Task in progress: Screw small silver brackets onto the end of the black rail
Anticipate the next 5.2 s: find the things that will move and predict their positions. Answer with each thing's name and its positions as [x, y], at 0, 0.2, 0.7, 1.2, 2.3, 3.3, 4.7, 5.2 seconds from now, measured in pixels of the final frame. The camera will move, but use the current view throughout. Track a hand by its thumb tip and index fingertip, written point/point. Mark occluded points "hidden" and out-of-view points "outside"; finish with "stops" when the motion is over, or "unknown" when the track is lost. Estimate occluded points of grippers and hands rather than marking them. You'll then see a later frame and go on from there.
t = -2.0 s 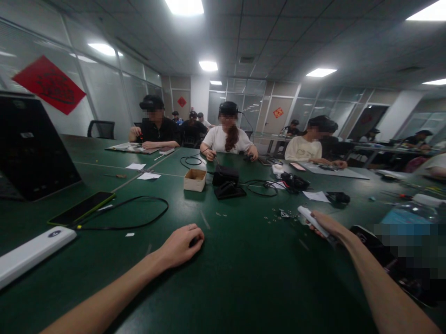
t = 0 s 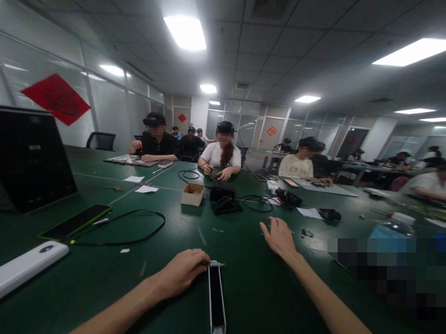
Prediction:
pile of small silver brackets: [279, 230] [279, 230] [273, 228] hidden [255, 253] stops
right hand: [262, 222]/[268, 218] [290, 222]/[302, 223] [271, 223]/[273, 220] [244, 244]/[245, 234] [293, 248]/[296, 242] [329, 256]/[330, 261] [325, 257]/[328, 267] [330, 259]/[333, 268]

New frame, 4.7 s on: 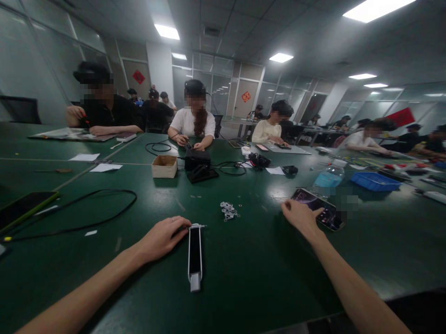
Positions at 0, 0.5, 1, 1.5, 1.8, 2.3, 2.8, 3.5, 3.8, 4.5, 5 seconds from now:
right hand: [284, 203]/[285, 211] [287, 204]/[288, 210] [281, 206]/[283, 212] [281, 206]/[283, 212] [281, 206]/[283, 212] [282, 206]/[284, 211] [288, 206]/[288, 210] [277, 206]/[279, 212] [277, 207]/[279, 212] [277, 208]/[279, 212] [245, 209]/[242, 207]

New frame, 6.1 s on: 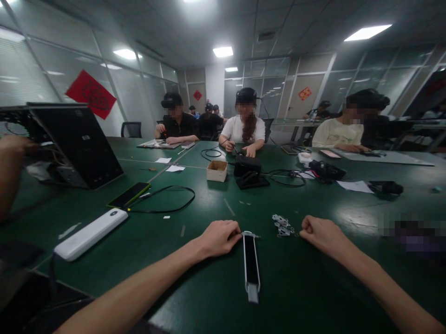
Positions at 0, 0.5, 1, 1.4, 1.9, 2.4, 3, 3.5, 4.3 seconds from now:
right hand: [302, 229]/[302, 231] [265, 239]/[257, 241] [263, 238]/[257, 240] [261, 236]/[256, 239] [259, 240]/[253, 235] [264, 234]/[258, 230] [298, 228]/[291, 227] [294, 227]/[292, 229] [266, 232]/[264, 237]

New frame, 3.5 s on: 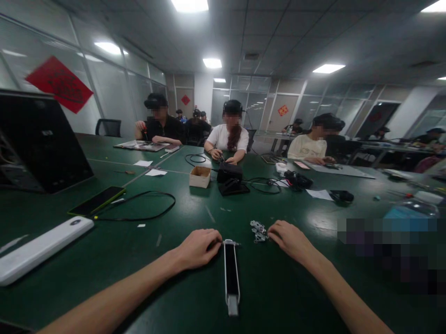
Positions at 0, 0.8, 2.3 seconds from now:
right hand: [269, 232]/[267, 235] [243, 238]/[242, 244] [241, 244]/[240, 246]

